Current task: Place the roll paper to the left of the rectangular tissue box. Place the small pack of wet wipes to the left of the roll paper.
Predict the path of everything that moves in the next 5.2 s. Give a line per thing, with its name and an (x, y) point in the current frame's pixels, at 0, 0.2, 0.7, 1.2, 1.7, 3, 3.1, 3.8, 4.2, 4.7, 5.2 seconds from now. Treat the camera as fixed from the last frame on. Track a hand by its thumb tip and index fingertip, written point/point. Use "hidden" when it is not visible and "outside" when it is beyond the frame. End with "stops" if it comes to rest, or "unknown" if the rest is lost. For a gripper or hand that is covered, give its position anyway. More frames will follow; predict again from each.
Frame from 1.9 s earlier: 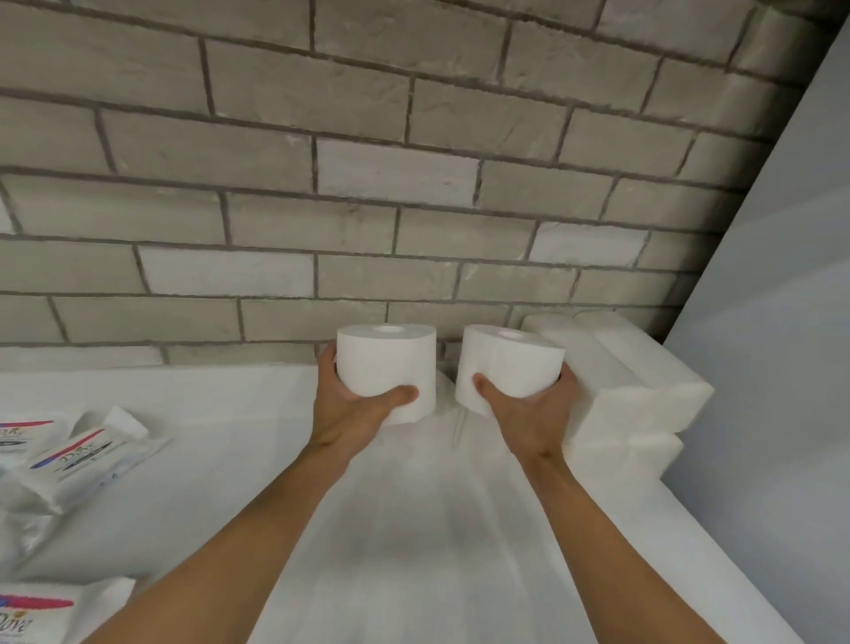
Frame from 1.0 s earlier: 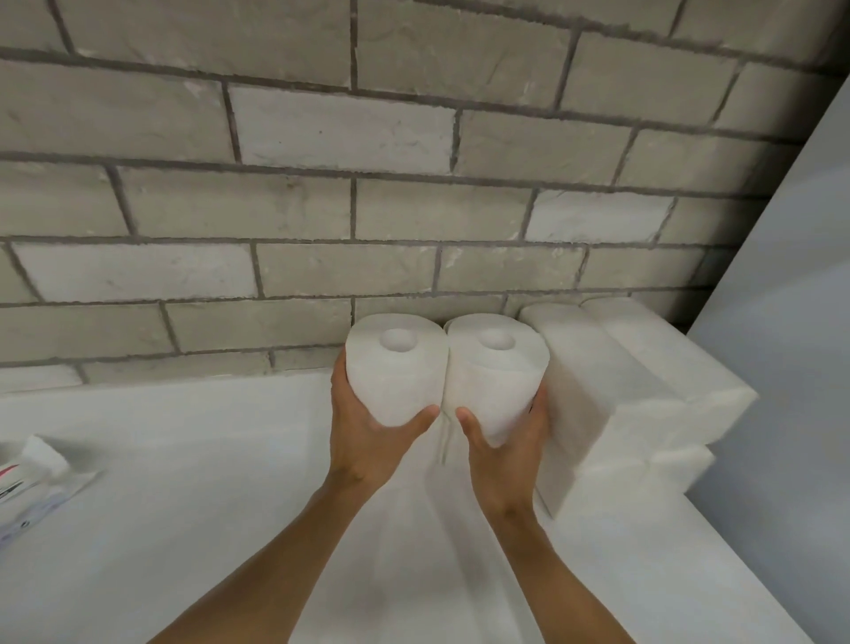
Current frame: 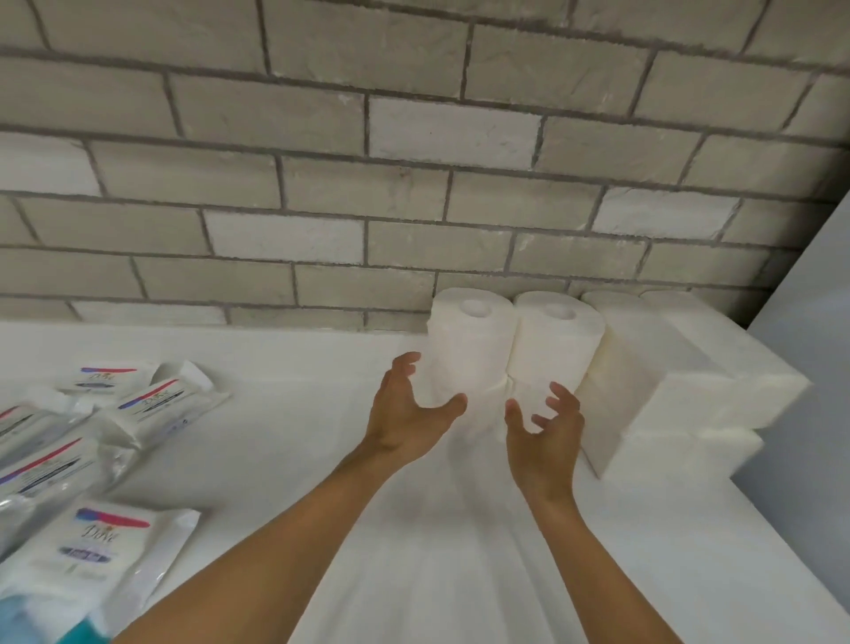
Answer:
small white Dove wipes pack: (96, 555) (96, 555) (96, 555) (61, 568) (88, 537) outside outside (271, 456) (348, 425) (374, 397) (378, 396)
small white Dove wipes pack: hidden outside outside outside outside outside outside (135, 421) (223, 406) (288, 396) (304, 398)
left hand: (465, 396)/(416, 351) (380, 417)/(365, 384) (109, 517)/(114, 496) (10, 559)/(39, 509) (35, 535)/(49, 501) outside outside (70, 416)/(111, 400) (193, 392)/(203, 383) (270, 384)/(267, 393) (282, 384)/(276, 384)
right hand: (510, 398)/(550, 381) (452, 414)/(461, 401) (226, 510)/(222, 502) (86, 585)/(136, 543) (69, 553)/(95, 534) outside outside/(43, 556) (275, 463)/(287, 457) (350, 430)/(358, 425) (371, 402)/(379, 404) (386, 407)/(388, 422)

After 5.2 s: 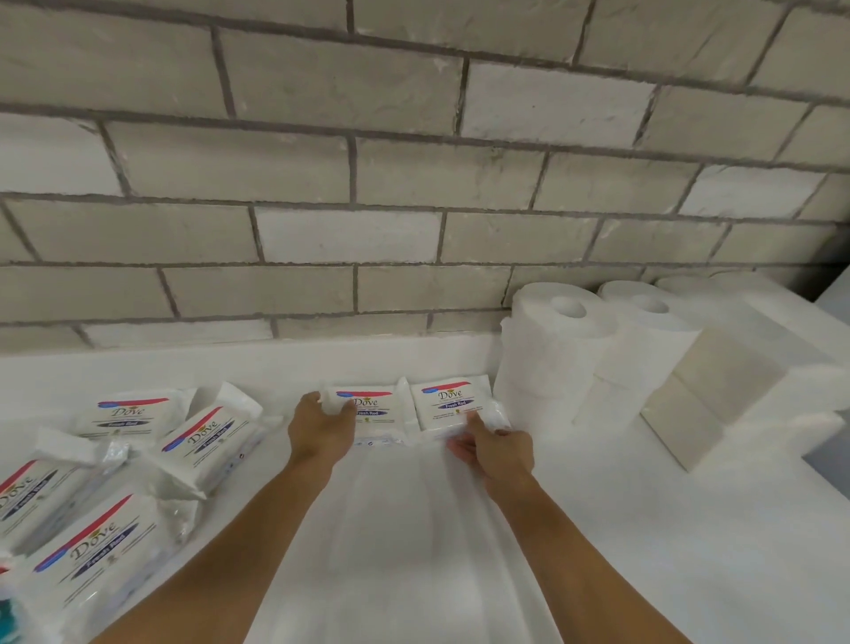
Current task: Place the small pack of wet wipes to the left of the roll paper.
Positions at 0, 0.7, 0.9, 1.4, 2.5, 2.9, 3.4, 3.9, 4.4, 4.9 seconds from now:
small white Dove wipes pack: (97, 554) (97, 554) (97, 554) (97, 554) (66, 560) (65, 565) (51, 584) (75, 595) outside outside
left hand: (350, 402)/(338, 400) (359, 433)/(354, 404) (360, 437)/(352, 404) (313, 466)/(293, 419) (45, 620)/(42, 563) (28, 625)/(28, 562) (26, 624)/(38, 585) (8, 608)/(24, 579) outside/(46, 535) outside
right hand: (464, 416)/(465, 430) (453, 426)/(455, 410) (458, 426)/(455, 413) (428, 433)/(423, 429) (98, 551)/(164, 494) (98, 542)/(176, 503) (47, 588)/(97, 559) (77, 578)/(122, 539) outside/(16, 556) (176, 437)/(201, 444)

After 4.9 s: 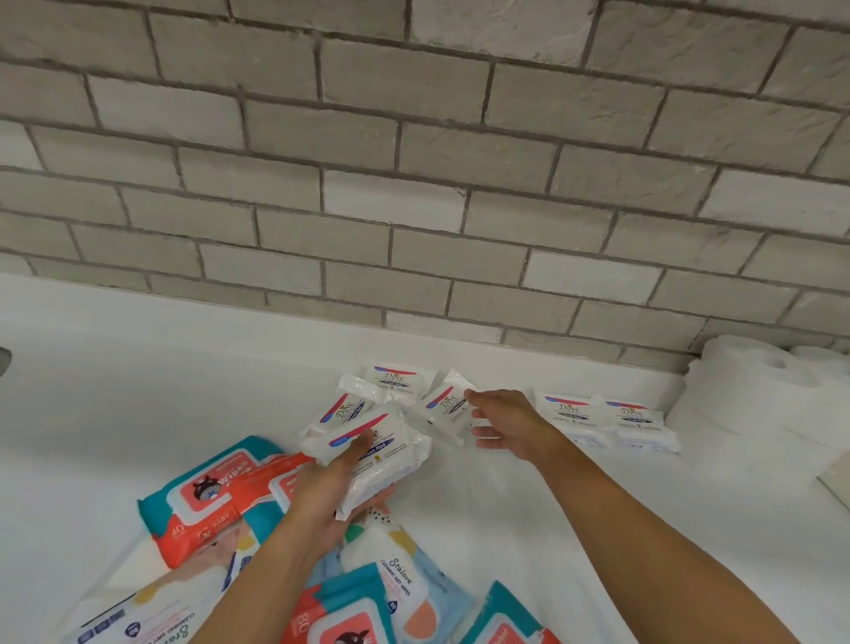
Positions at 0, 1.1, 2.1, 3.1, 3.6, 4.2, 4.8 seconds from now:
small white Dove wipes pack: (373, 454) (374, 446) (420, 443) (570, 392) (566, 396) (574, 400) (579, 399)
small white Dove wipes pack: (449, 404) (458, 438) (529, 476) (641, 406) (632, 406) (633, 411) (638, 407)
left hand: (375, 436)/(366, 434) (381, 431)/(370, 429) (420, 440)/(416, 426) (568, 385)/(557, 389) (556, 383)/(550, 394) (571, 402)/(558, 393) (571, 394)/(543, 386)
right hand: (463, 393)/(467, 404) (435, 431)/(462, 427) (524, 464)/(539, 453) (648, 395)/(656, 398) (644, 401)/(648, 401) (653, 431)/(667, 440) (672, 435)/(683, 429)

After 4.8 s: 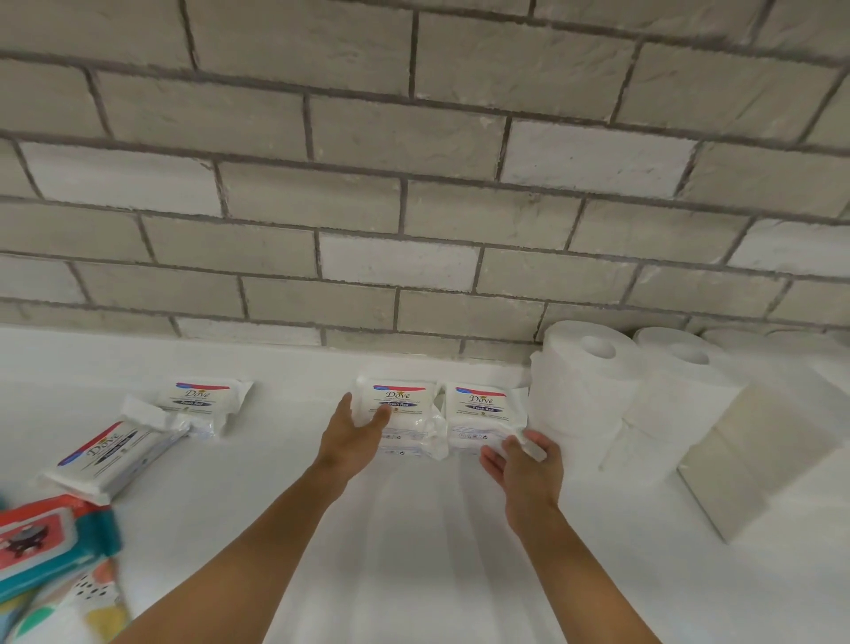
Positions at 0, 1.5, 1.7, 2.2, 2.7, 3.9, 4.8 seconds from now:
small white Dove wipes pack: (113, 453) (123, 438) (129, 434) (141, 438) (81, 403) (154, 388) (378, 381)
small white Dove wipes pack: (203, 401) (203, 401) (203, 401) (198, 399) (194, 401) (303, 439) (482, 398)
left hand: (389, 403)/(370, 393) (108, 473)/(78, 422) (128, 480)/(87, 426) (127, 476)/(92, 442) (96, 422)/(68, 417) (109, 420)/(139, 394) (363, 375)/(362, 374)
right hand: (506, 441)/(522, 432) (130, 471)/(116, 440) (140, 470)/(128, 434) (190, 402)/(240, 390) (161, 397)/(237, 390) (286, 447)/(308, 424) (487, 404)/(495, 408)

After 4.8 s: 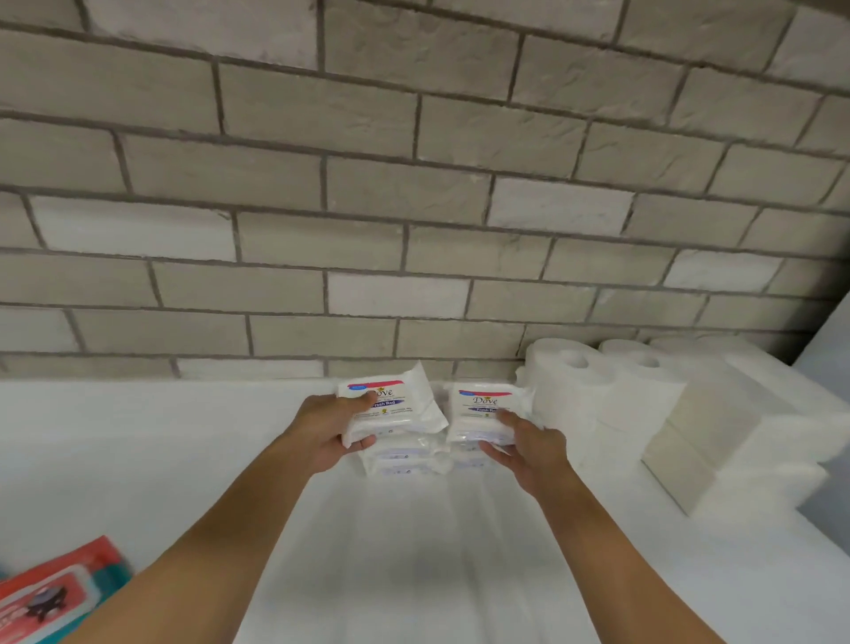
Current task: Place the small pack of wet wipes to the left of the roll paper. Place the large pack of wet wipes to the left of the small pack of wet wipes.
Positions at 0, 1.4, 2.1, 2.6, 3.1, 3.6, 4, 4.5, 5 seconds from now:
left hand: (381, 399)/(376, 398) (414, 429)/(376, 402) (413, 452)/(379, 421) (405, 459)/(361, 415) (350, 494)/(343, 456) outside/(270, 606) outside/(169, 643) outside/(120, 626) outside/(85, 582)
right hand: (489, 416)/(496, 418) (501, 427)/(507, 437) (491, 446)/(485, 455) (428, 442)/(425, 452) (402, 477)/(393, 476) (318, 623)/(313, 619) outside outside outside/(178, 629)

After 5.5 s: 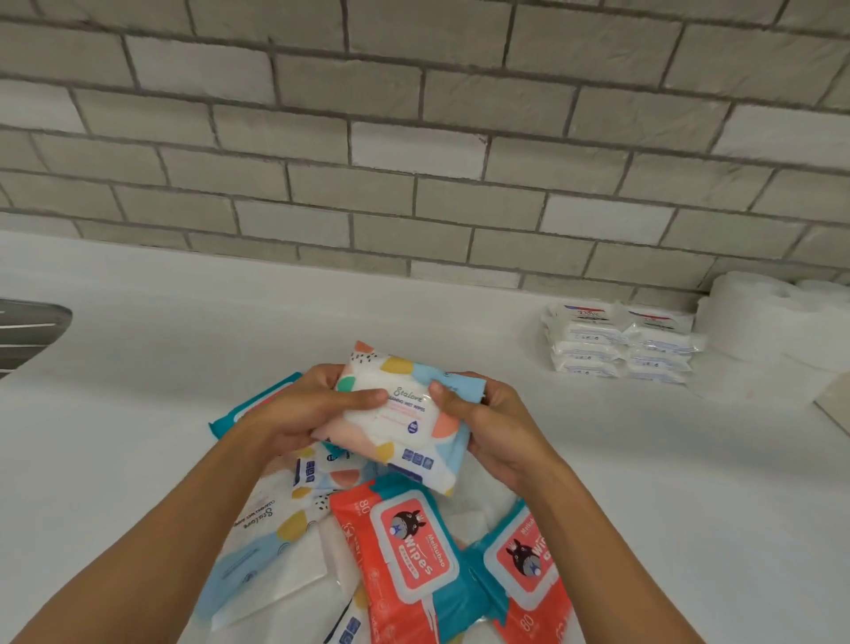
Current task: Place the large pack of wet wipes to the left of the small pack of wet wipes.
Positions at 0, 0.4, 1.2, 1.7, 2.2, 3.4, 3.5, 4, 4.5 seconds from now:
large pastel patterned wipes pack: (402, 417) (320, 376) (320, 364) (346, 375) (343, 392) (420, 324) (423, 326) (442, 327) (457, 333)
large pastel patterned wipes pack: (329, 469) (335, 466) (399, 440) (425, 444) (433, 426) (507, 349) (507, 351) (513, 348) (523, 348)
left hand: (392, 408)/(387, 391) (309, 365)/(304, 364) (311, 354)/(304, 355) (337, 365)/(331, 365) (334, 379)/(328, 377) (411, 310)/(404, 312) (414, 312)/(407, 314) (431, 312)/(425, 313) (447, 317)/(442, 320)
right hand: (434, 384)/(425, 381) (358, 438)/(369, 423) (416, 414)/(421, 415) (442, 432)/(453, 423) (439, 432)/(447, 427) (501, 352)/(508, 354) (500, 356)/(508, 360) (521, 366)/(522, 371) (530, 364)/(526, 369)

